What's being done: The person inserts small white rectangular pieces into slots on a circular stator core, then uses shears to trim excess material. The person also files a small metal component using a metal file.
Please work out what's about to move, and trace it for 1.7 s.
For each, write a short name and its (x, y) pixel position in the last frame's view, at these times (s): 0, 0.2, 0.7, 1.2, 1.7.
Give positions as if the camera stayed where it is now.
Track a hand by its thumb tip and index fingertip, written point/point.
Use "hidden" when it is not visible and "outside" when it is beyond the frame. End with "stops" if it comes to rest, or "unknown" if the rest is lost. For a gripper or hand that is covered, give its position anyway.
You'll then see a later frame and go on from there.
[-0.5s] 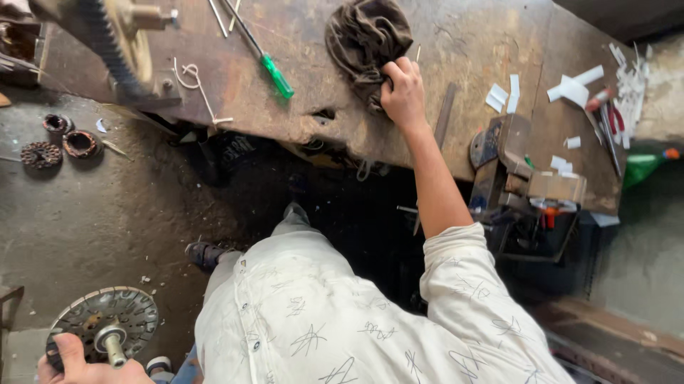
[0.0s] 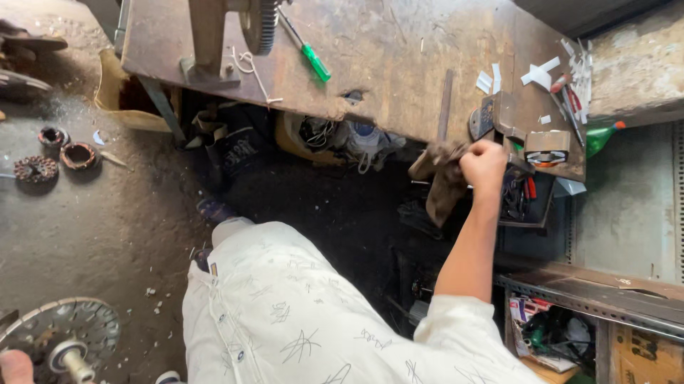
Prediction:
circular metal stator core with shaft: (62, 343) (85, 326) outside outside outside
dark brown cloth rag: (444, 177) (463, 65) hidden hidden hidden
left hand: (31, 346)/(10, 366) (40, 332)/(14, 353) outside outside outside
right hand: (473, 155)/(470, 149) (498, 56)/(498, 45) (32, 236)/outside outside outside

